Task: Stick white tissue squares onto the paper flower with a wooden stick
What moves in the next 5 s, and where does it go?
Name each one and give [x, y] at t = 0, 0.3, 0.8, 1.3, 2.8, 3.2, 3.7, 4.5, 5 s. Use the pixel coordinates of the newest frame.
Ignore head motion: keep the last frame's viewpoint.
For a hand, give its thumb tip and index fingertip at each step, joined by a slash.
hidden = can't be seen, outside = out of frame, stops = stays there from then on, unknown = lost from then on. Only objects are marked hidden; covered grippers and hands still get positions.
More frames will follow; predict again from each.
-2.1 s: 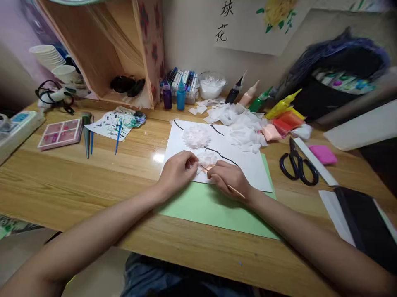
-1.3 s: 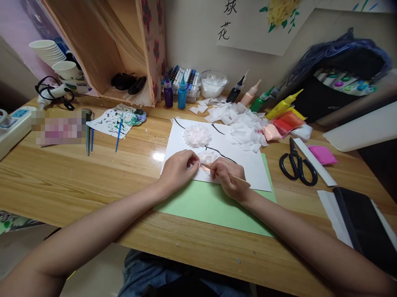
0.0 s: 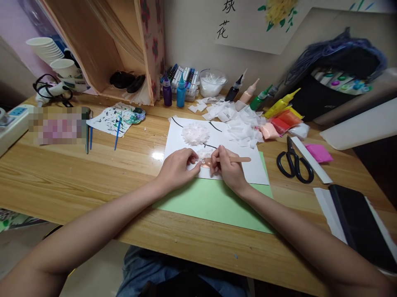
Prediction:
wooden stick: [227, 160] [227, 165] [221, 160] [226, 165] [223, 166] [265, 137] [243, 148] [244, 150] [260, 148]
white tissue square: hidden hidden hidden hidden hidden hidden hidden [227, 145] [237, 134]
left hand: [199, 163]/[198, 161] [197, 161]/[198, 161] [197, 160]/[197, 161] [197, 159]/[197, 161] [197, 158]/[197, 159] [194, 153]/[193, 154] [191, 150]/[190, 154] [193, 152]/[191, 154] [192, 151]/[192, 151]
right hand: [220, 145]/[214, 163] [221, 150]/[214, 168] [211, 147]/[210, 166] [219, 152]/[212, 168] [216, 156]/[209, 171] [255, 127]/[253, 131] [234, 139]/[233, 140] [232, 144]/[233, 143] [237, 138]/[246, 136]

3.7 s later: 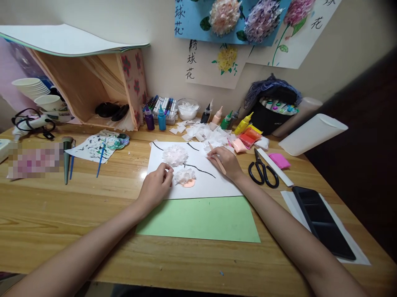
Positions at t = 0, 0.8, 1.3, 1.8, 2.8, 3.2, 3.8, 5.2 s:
wooden stick: [219, 163] [219, 166] [226, 164] [212, 182] [205, 187] [204, 196] [201, 183] [198, 186]
white tissue square: hidden [205, 162] [208, 154] [188, 191] [185, 189] [185, 189] [182, 183] [183, 181]
left hand: [172, 171]/[173, 174] [174, 173]/[174, 174] [173, 172]/[173, 171] [187, 190]/[185, 195] [180, 182]/[179, 185] stops
right hand: [211, 157]/[210, 157] [209, 161]/[209, 160] [208, 158]/[215, 155] [200, 176]/[197, 181] [203, 181]/[194, 193] [196, 193]/[192, 199] [195, 172]/[193, 190] [191, 176]/[191, 194]

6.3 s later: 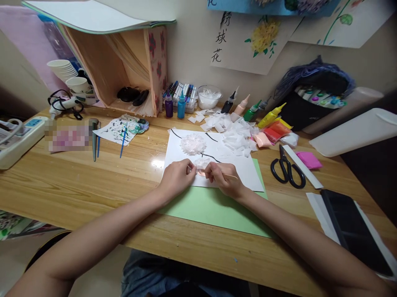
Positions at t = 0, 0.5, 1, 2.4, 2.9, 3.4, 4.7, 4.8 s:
wooden stick: [218, 173] [208, 159] [252, 159] [233, 181] [238, 185] [231, 184] [221, 161] [222, 164]
white tissue square: hidden hidden hidden [211, 181] [208, 176] [206, 175] [202, 166] [202, 166]
left hand: [196, 168]/[194, 173] [196, 168]/[194, 172] [193, 160]/[190, 168] [210, 186]/[205, 170] [202, 176]/[201, 177] [202, 173]/[200, 174] [184, 154]/[186, 163] [185, 155]/[187, 163]
right hand: [211, 165]/[208, 180] [199, 146]/[204, 169] [252, 145]/[241, 163] [222, 181]/[223, 182] [241, 179]/[223, 189] [228, 180]/[217, 189] [212, 147]/[212, 168] [215, 152]/[214, 172]

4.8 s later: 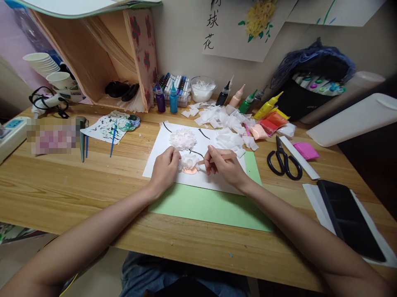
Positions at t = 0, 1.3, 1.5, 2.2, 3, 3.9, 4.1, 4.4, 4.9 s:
wooden stick: [215, 159] [219, 167] [214, 169] [213, 168] [208, 161] [240, 154] [230, 157] [230, 158] [218, 169]
white tissue square: hidden hidden hidden hidden hidden hidden [221, 150] [216, 154] [202, 173]
left hand: [177, 152]/[180, 160] [179, 153]/[181, 163] [179, 153]/[181, 162] [179, 153]/[181, 163] [180, 153]/[182, 163] [177, 152]/[179, 162] [177, 152]/[179, 162] [184, 155]/[185, 166] [197, 174]/[194, 178]
right hand: [208, 147]/[208, 168] [208, 156]/[213, 178] [201, 162]/[210, 180] [203, 160]/[210, 179] [197, 151]/[207, 173] [228, 144]/[231, 146] [218, 156]/[220, 150] [220, 156]/[220, 156] [209, 169]/[208, 169]

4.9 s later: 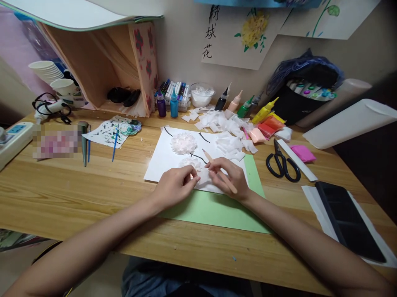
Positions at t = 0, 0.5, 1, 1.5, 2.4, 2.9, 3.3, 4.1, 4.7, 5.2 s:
wooden stick: [220, 172] [225, 181] [220, 181] [214, 178] [210, 168] [203, 162] [222, 164] [245, 156] [219, 172] [219, 183]
white tissue square: [204, 176] [196, 173] [196, 172] [193, 168] hidden hidden hidden hidden hidden hidden
white tissue square: hidden hidden hidden hidden hidden hidden hidden [229, 146] [201, 176] [197, 179]
left hand: [198, 177]/[196, 181] [194, 175]/[188, 180] [192, 172]/[187, 177] [175, 155]/[173, 164] [176, 157]/[175, 164] [176, 157]/[176, 164] [175, 157]/[172, 164] [178, 158]/[174, 167] [198, 177]/[195, 180] [192, 179]/[189, 182]
right hand: [211, 172]/[209, 172] [224, 175]/[212, 183] [215, 176]/[206, 183] [210, 172]/[203, 179] [202, 159]/[202, 174] [196, 150]/[198, 166] [217, 147]/[212, 163] [234, 147]/[235, 147] [206, 176]/[211, 174] [217, 177]/[206, 189]

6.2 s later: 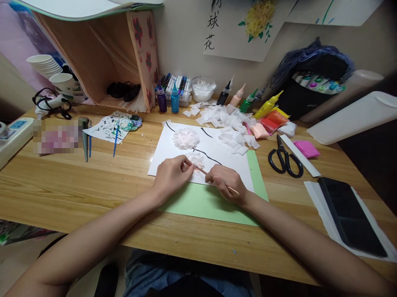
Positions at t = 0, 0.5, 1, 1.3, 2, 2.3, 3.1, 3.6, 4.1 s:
wooden stick: [216, 179] [216, 174] [217, 161] [217, 165] [217, 166] [218, 166] [217, 165] [216, 169] [219, 162]
left hand: [193, 166]/[191, 169] [174, 149]/[175, 154] stops
right hand: [215, 177]/[207, 187] [213, 167]/[209, 181] [213, 144]/[209, 165] [213, 151]/[209, 171] [214, 152]/[208, 172] [213, 152]/[208, 171] [213, 153]/[207, 173] [211, 157]/[208, 176] [215, 147]/[211, 169]

